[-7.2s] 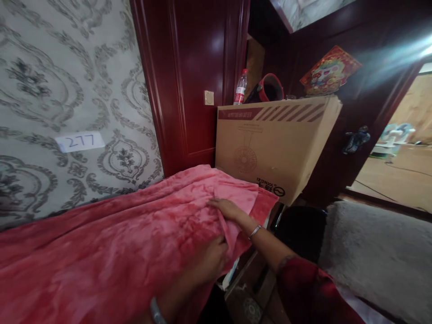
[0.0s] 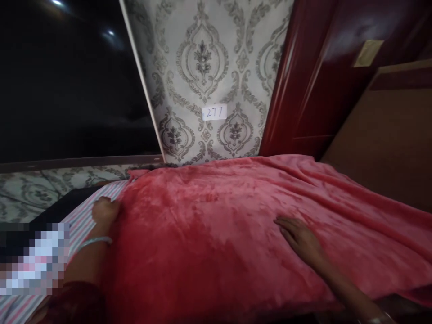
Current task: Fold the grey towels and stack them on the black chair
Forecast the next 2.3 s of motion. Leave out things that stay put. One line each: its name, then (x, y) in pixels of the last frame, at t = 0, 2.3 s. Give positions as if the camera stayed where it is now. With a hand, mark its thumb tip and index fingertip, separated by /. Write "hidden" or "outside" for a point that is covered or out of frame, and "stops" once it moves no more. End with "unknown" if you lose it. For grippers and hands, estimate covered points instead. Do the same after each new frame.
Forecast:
pink-red fleece blanket: (233, 229) (229, 201)
right hand: (282, 228)/(274, 223) (372, 159)/(368, 159)

